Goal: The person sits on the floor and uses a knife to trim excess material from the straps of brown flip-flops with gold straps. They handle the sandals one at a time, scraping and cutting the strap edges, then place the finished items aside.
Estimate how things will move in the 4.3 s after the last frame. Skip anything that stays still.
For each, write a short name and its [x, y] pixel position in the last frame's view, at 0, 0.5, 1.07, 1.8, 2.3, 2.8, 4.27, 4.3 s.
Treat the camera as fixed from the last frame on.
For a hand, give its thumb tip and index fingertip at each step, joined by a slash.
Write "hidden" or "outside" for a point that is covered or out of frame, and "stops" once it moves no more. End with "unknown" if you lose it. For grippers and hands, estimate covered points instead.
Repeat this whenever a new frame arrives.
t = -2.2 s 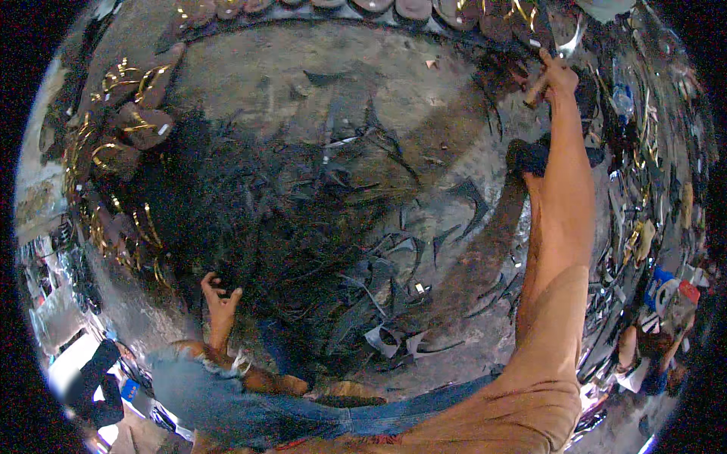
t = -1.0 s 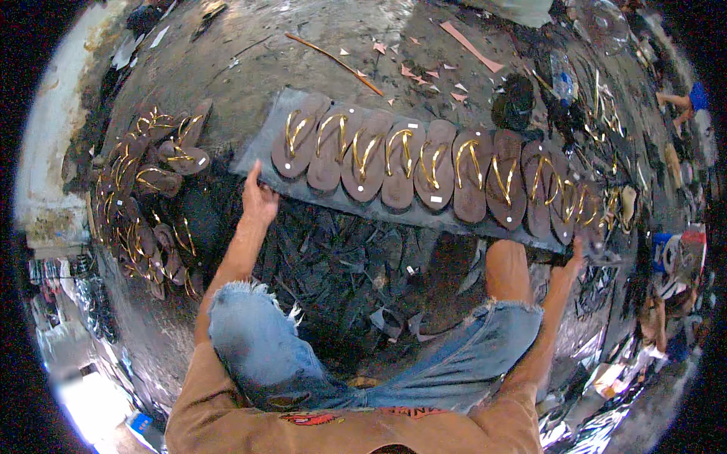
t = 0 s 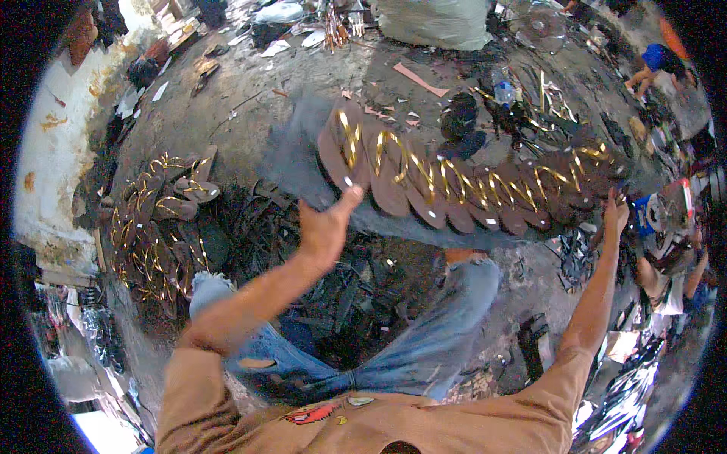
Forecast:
long knife: hidden [432, 324] [359, 297] [430, 299] [481, 298] [374, 314] hidden hidden
rubber sheet with a row of flip-flops: [460, 187] [463, 223] [453, 226] [475, 222] [478, 218] [444, 229] [444, 226] [454, 218]
brown flip-flop with gold straps: [344, 145] [366, 222] [369, 227] [377, 215] [364, 234] [327, 229] [320, 274] [321, 280]
brown flip-flop with gold straps: [384, 165] [402, 221] [406, 225] [413, 218] [398, 229] [367, 225] [355, 248] [362, 256]
brown flip-flop with gold straps: [420, 182] [438, 218] [438, 220] [442, 217] [433, 217] [406, 222] [392, 235] [393, 237]
gray rubber offcut strip: [293, 148] [326, 229] [323, 234] [226, 292] [314, 245] stops
left hand: [357, 195]/[334, 170] [339, 259]/[345, 261] [345, 273]/[337, 285] [215, 302]/[231, 294] [375, 257]/[374, 262] [326, 245]/[328, 253] [324, 304]/[309, 297] [316, 320]/[302, 308]
right hand: [609, 192]/[611, 193] [423, 331]/[420, 324] [353, 301]/[358, 299] [333, 198]/[337, 194] [455, 330]/[447, 331] [380, 358]/[383, 351] [309, 241]/[310, 244] [304, 237]/[304, 241]

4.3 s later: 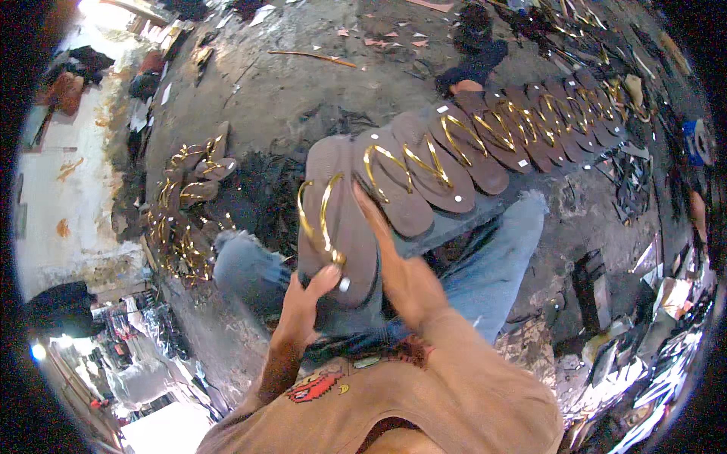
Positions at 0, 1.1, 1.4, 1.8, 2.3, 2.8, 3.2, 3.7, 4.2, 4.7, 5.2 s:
long knife: hidden [394, 194] [356, 287] [308, 242] [415, 123] [399, 280] [370, 269] [253, 177] [301, 115] [374, 300] [298, 247]
brown flip-flop with gold straps: [336, 221] [289, 311] [288, 333] [280, 324] [164, 140] [266, 239] [286, 264] [292, 273] [303, 277] [308, 333] [296, 322]
left hand: [333, 267]/[327, 254] [233, 233]/[266, 231] [243, 257]/[277, 257] [263, 261]/[280, 251] [209, 240]/[210, 220] [280, 241]/[286, 223] [326, 285]/[324, 264] [333, 319]/[320, 291] [351, 337]/[336, 304] [260, 275]/[277, 260] [284, 277]/[291, 264]
right hand: [334, 177]/[337, 182] [406, 267]/[403, 258] [405, 330]/[406, 323] [361, 270]/[377, 268] [408, 170]/[402, 185] [432, 333]/[438, 325] [411, 304]/[424, 296] [308, 198]/[323, 195] [310, 200]/[318, 199] [428, 353]/[427, 339] [357, 283]/[365, 273]

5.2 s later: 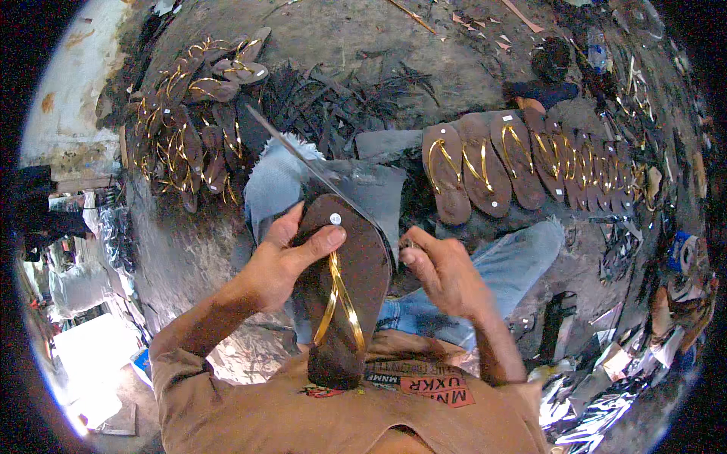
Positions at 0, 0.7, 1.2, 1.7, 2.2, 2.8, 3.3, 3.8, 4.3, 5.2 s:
long knife: [341, 195] [462, 91] [420, 237] [374, 227] [608, 238] [543, 224] [439, 230] [415, 186] [415, 115] [452, 86]
rubber sheet with a row of flip-flops: [540, 167] [540, 167] [540, 167] [540, 167] [540, 167] [552, 167] [527, 167] [517, 164] [519, 161] [537, 164]
brown flip-flop with gold straps: [343, 289] [314, 183] [351, 202] [338, 225] [130, 103] hidden hidden hidden hidden hidden
brown flip-flop with gold straps: [445, 174] [445, 174] [445, 174] [445, 174] [445, 174] [448, 141] [416, 142] [410, 147] [413, 144] [389, 302]
brown flip-flop with gold straps: [484, 165] [484, 165] [484, 165] [484, 165] [484, 165] [487, 150] [467, 145] [459, 148] [459, 150] [448, 173]
left hand: [339, 229]/[339, 214] [368, 197]/[373, 170] [365, 226]/[364, 208] [356, 273]/[347, 242] [345, 140]/[359, 122] [453, 153]/[435, 155] [416, 143]/[410, 152] [417, 154]/[407, 152] [416, 150]/[410, 156] [359, 206]/[345, 174]
right hand: [403, 256]/[406, 247] [459, 231]/[460, 189] [453, 333]/[451, 329] [419, 277]/[425, 272] [575, 267]/[547, 260] [511, 267]/[508, 255] [440, 289]/[438, 290] [420, 225]/[423, 216] [406, 183]/[414, 175] [423, 232]/[431, 206]

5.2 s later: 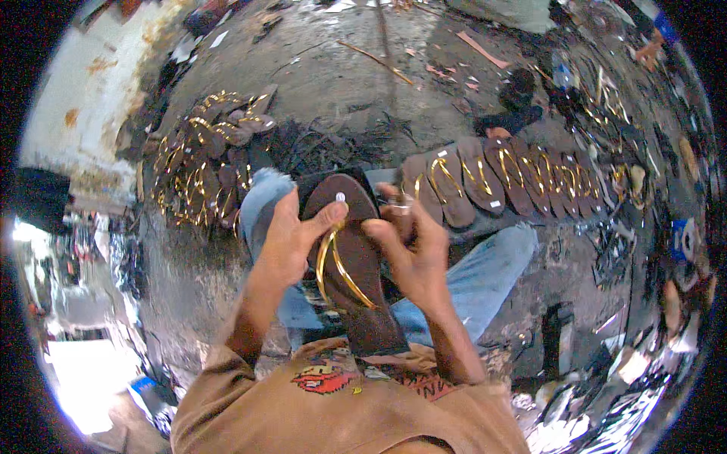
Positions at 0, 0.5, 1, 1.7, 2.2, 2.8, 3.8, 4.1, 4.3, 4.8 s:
long knife: [392, 113] [378, 294] [298, 196] [425, 235] [391, 209] [361, 252] [402, 197] [416, 152] [462, 131] [376, 308]
brown flip-flop with gold straps: [352, 263] [311, 277] [311, 263] [357, 164] [350, 215] [318, 219] [334, 228] [337, 232] [373, 265] [310, 278]
left hand: [333, 200]/[327, 185] [310, 224]/[317, 217] [319, 227]/[319, 221] [364, 180]/[369, 170] [383, 259]/[379, 234] [333, 247]/[333, 237] [353, 278]/[336, 256] [360, 299]/[331, 261] [356, 275]/[344, 241] [300, 213]/[320, 216]
right hand: [382, 220]/[390, 204] [412, 341]/[416, 335] [351, 210]/[369, 223] [442, 311]/[437, 307] [430, 273]/[437, 271] [392, 306]/[398, 295] [387, 266]/[390, 267] [394, 215]/[398, 199] [380, 209]/[390, 199] [406, 350]/[415, 345]

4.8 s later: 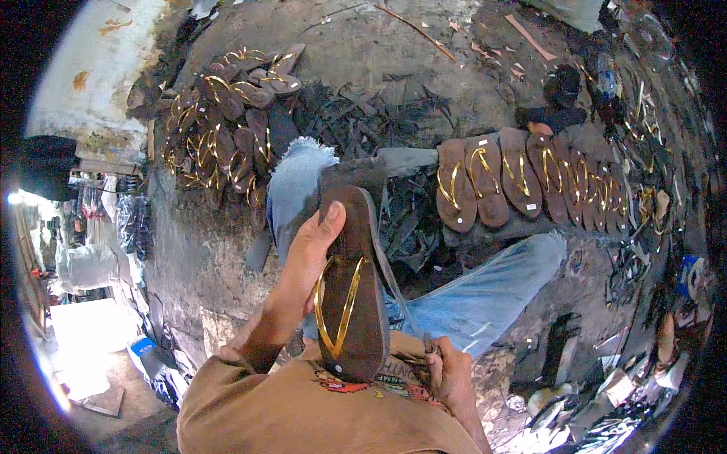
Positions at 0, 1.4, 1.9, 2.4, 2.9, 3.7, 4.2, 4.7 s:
long knife: [400, 301] [456, 266] [403, 225] [504, 218] [563, 256] [444, 235] [417, 130] hidden
brown flip-flop with gold straps: [350, 284] [393, 173] [372, 208] [350, 204] hidden hidden hidden hidden
brown flip-flop with gold straps: [456, 185] [456, 185] [456, 185] [456, 185] [450, 175] [432, 153] [431, 151] [416, 191]
left hand: [338, 198]/[358, 200] [413, 169]/[415, 157] [397, 253]/[390, 221] [352, 232]/[355, 206] [464, 202]/[458, 206] [438, 173]/[434, 180] [438, 173]/[422, 180] [395, 239]/[381, 229]
right hand: [425, 350]/[434, 344] [453, 302]/[461, 298] [460, 288]/[464, 278] [501, 237]/[483, 236] [536, 278]/[526, 273] [441, 237]/[448, 238] [429, 230]/[430, 223] [412, 156]/[402, 166]

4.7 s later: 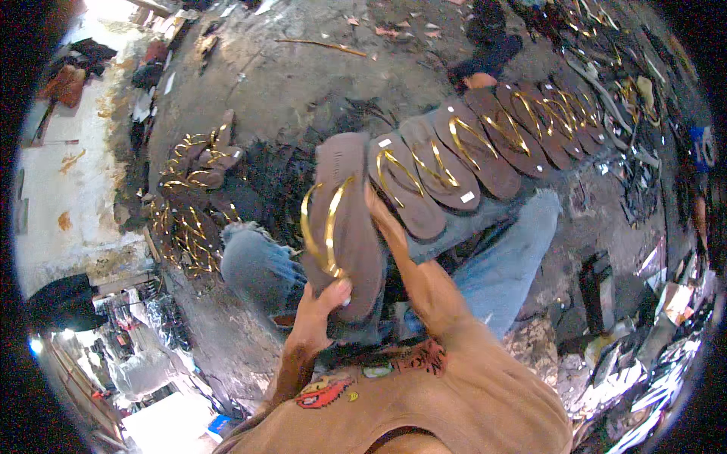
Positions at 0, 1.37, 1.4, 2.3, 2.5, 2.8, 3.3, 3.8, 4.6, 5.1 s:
long knife: hidden [362, 282] [355, 273] [289, 236] [359, 212] [474, 175] [392, 272] [306, 253] [332, 218] [354, 169]
brown flip-flop with gold straps: [343, 227] [289, 352] [289, 351] [335, 364] [237, 326] [235, 264] [284, 277] [299, 286] [289, 283] [316, 323]
left hand: [343, 280]/[337, 269] [277, 278]/[294, 265] [278, 278]/[294, 266] [350, 307]/[352, 274] [199, 277]/[205, 241] [263, 237]/[276, 217] [325, 275]/[325, 253] [338, 313]/[340, 287] [329, 319]/[320, 296] [296, 288]/[296, 266]
right hand: [347, 179]/[347, 191] [412, 334]/[419, 324] [405, 320]/[413, 312] [360, 255]/[373, 254] [398, 196]/[399, 213] [468, 264]/[453, 253] [443, 317]/[453, 309] [382, 291]/[392, 286] [339, 217]/[354, 219] [336, 272]/[343, 259]

